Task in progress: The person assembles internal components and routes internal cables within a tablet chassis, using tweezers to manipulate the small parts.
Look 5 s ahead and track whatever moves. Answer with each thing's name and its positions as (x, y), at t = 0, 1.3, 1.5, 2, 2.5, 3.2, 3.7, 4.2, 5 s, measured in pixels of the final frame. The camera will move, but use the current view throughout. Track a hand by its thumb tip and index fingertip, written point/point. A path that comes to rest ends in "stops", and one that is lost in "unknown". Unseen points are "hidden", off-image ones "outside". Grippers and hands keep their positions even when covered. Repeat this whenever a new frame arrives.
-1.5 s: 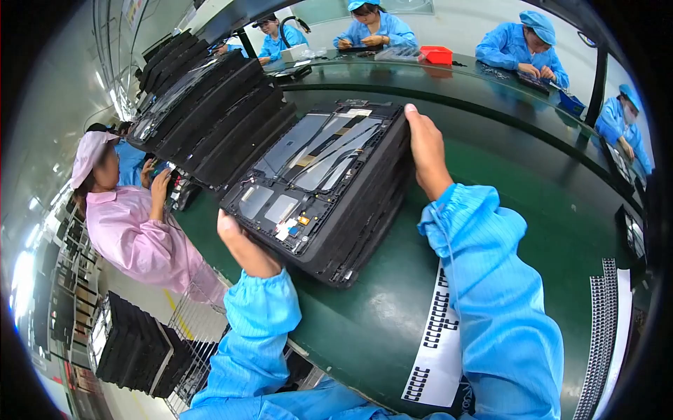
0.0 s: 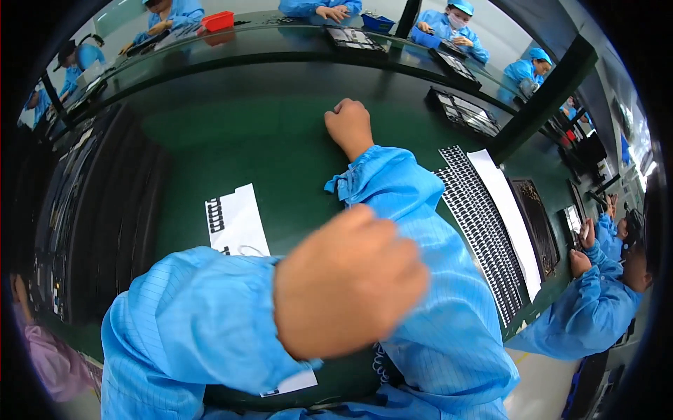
tablet chassis on black foam tray: (465, 111) (465, 111) (465, 111) (465, 111) (465, 111) (391, 81) (286, 52) (367, 255) (328, 256)
white backing sheet with black stickers: (240, 231) (240, 231) (240, 231) (240, 231) (240, 231) (240, 231) (240, 231) (261, 283) (218, 275)
left hand: (395, 295)/(405, 278) (198, 174)/(180, 168) (180, 160)/(167, 157) (185, 145)/(169, 140) (325, 112)/(311, 84) (340, 61)/(307, 66) (228, 91)/(233, 75) (232, 324)/(226, 283) (202, 345)/(205, 308)
right hand: (328, 112)/(337, 112) (349, 123)/(355, 122) (348, 125)/(355, 123) (344, 115)/(351, 112) (452, 104)/(457, 108) (427, 77)/(431, 96) (483, 78)/(462, 71) (470, 268)/(467, 249) (220, 307)/(225, 293)

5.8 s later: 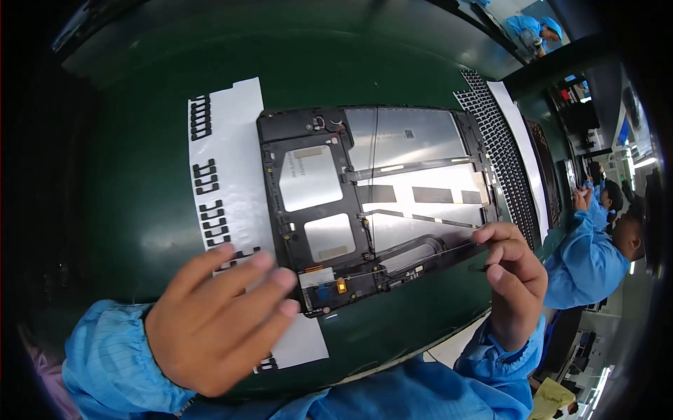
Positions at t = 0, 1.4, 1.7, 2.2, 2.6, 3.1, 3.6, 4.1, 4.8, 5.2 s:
left hand: (259, 324)/(278, 296) (377, 326)/(393, 302) (382, 317)/(392, 292) (373, 317)/(383, 297) (364, 307)/(382, 283) (363, 302)/(386, 288) (362, 307)/(368, 289) (359, 298)/(390, 281) (364, 303)/(382, 301) (356, 282)/(397, 267)
right hand: (492, 273)/(491, 262) (426, 283)/(432, 272) (440, 276)/(450, 259) (424, 285)/(428, 270) (428, 268)/(435, 261) (429, 273)/(436, 257) (421, 286)/(428, 266) (431, 273)/(441, 264) (423, 284)/(430, 267) (427, 271)/(434, 259)

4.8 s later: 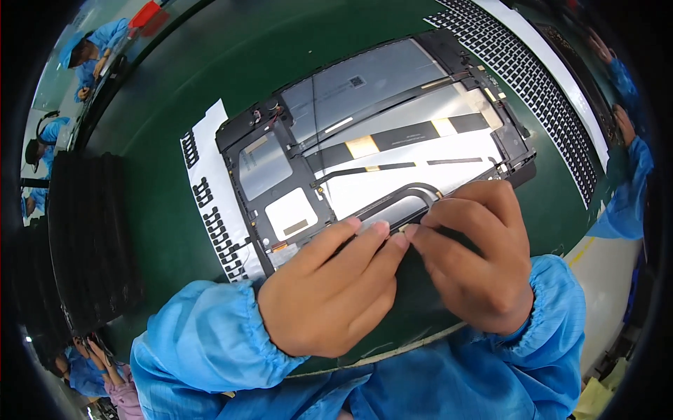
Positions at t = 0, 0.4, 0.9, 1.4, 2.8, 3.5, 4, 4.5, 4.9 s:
left hand: (363, 283)/(377, 280) (346, 262)/(380, 241) (351, 265)/(383, 241) (363, 250)/(381, 233) (349, 247)/(379, 234) (292, 261)/(342, 248) (281, 318)/(278, 287) (272, 316)/(257, 272) (284, 311)/(287, 286)
right hand: (436, 254)/(426, 234) (438, 237)/(431, 223) (434, 242)/(426, 226) (441, 248)/(425, 227) (443, 235)/(430, 222) (510, 235)/(518, 217) (367, 310)/(349, 304) (275, 313)/(283, 317) (368, 342)/(369, 338)

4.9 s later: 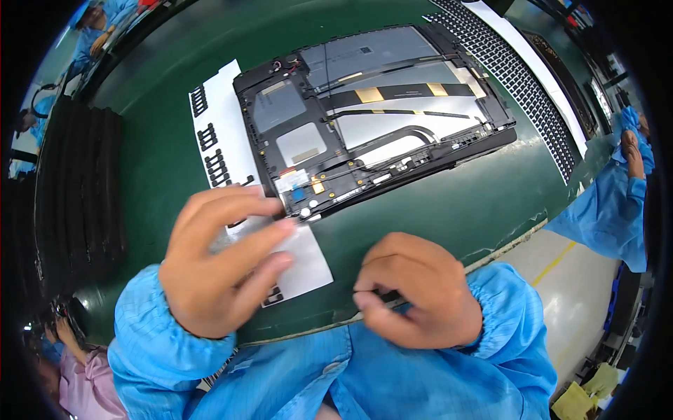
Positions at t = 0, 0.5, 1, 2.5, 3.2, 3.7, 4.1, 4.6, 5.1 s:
tablet chassis on black foam tray: (370, 113) (370, 113) (370, 113) (370, 113) (370, 113) (370, 113) (370, 113) (370, 113) (358, 94)
left hand: (275, 262)/(283, 224) (366, 185)/(380, 172) (344, 229)/(370, 181) (375, 184)/(419, 148) (431, 195)/(442, 166) (416, 184)/(434, 160) (418, 190)/(448, 168) (257, 206)/(287, 83) (272, 215)/(219, 124)
right hand: (365, 298)/(369, 289) (378, 309)/(383, 296) (390, 313)/(399, 297) (484, 148)/(481, 141) (481, 157)/(483, 145) (478, 159)/(478, 138) (473, 146)/(484, 137) (509, 106)/(508, 95) (497, 93)/(477, 77)

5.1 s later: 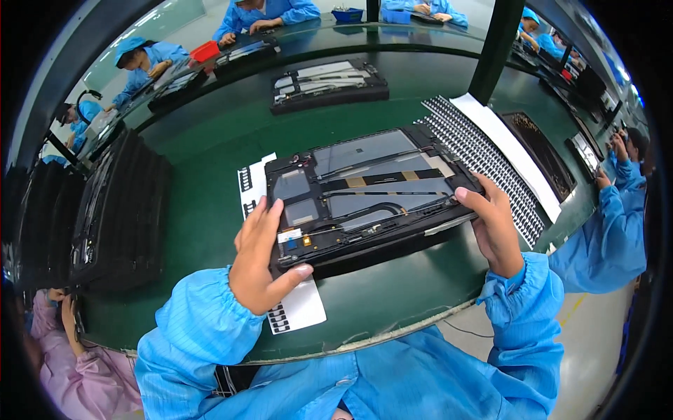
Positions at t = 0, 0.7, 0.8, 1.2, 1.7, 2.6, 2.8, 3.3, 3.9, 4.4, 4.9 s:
tablet chassis on black foam tray: (368, 194) (231, 150) (142, 178) (99, 217) (120, 223) (109, 220) (107, 222) (101, 226) (101, 226) (101, 226) hidden
tablet chassis on black foam tray: (328, 84) (328, 84) (328, 84) (328, 84) (328, 84) (328, 84) (328, 84) (328, 84) (256, 104) (357, 94) (442, 210)
white backing sheet with black stickers: (268, 247) (268, 247) (268, 247) (268, 247) (268, 247) (268, 247) (268, 247) (268, 247) (268, 247) (268, 247) (323, 256)
left hand: (303, 273)/(276, 205) (251, 310)/(140, 253) (170, 336)/(68, 292) (119, 283)/(83, 282) (117, 312)/(93, 314) (81, 280)/(72, 285) (80, 291)/(71, 289) (208, 132)/(192, 129) (221, 121)/(195, 113) (294, 137)/(252, 100) (320, 281)/(317, 234)
right hand: (459, 189)/(451, 177) (386, 43)/(355, 41) (258, 9)/(242, 27) (117, 118)/(120, 116) (128, 112)/(136, 118) (230, 75)/(234, 98) (280, 76)/(281, 97) (333, 83)/(336, 92) (299, 91)/(314, 90) (422, 85)/(414, 92) (489, 183)/(483, 182)

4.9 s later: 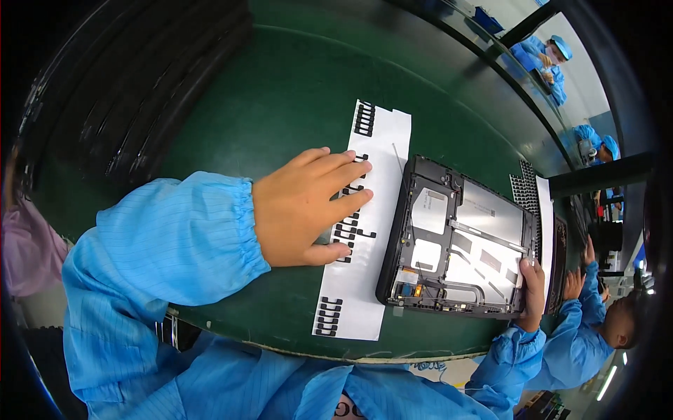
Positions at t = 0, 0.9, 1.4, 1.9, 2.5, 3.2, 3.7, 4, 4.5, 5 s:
left hand: (333, 246)/(368, 193) (317, 271)/(358, 208) (361, 313)/(400, 301) (380, 312)/(397, 311) (410, 329)/(428, 316) (401, 322)/(414, 318) (412, 322)/(424, 321) (409, 315)/(425, 307) (402, 305)/(422, 305) (398, 308)/(426, 307)
right hand: (524, 260)/(516, 253) (383, 246)/(387, 242) (484, 306)/(488, 301) (464, 314)/(468, 307) (463, 312)/(473, 308) (459, 317)/(468, 308) (459, 312)/(466, 306) (458, 311)/(467, 306) (458, 311)/(466, 306) (458, 317)/(468, 309)

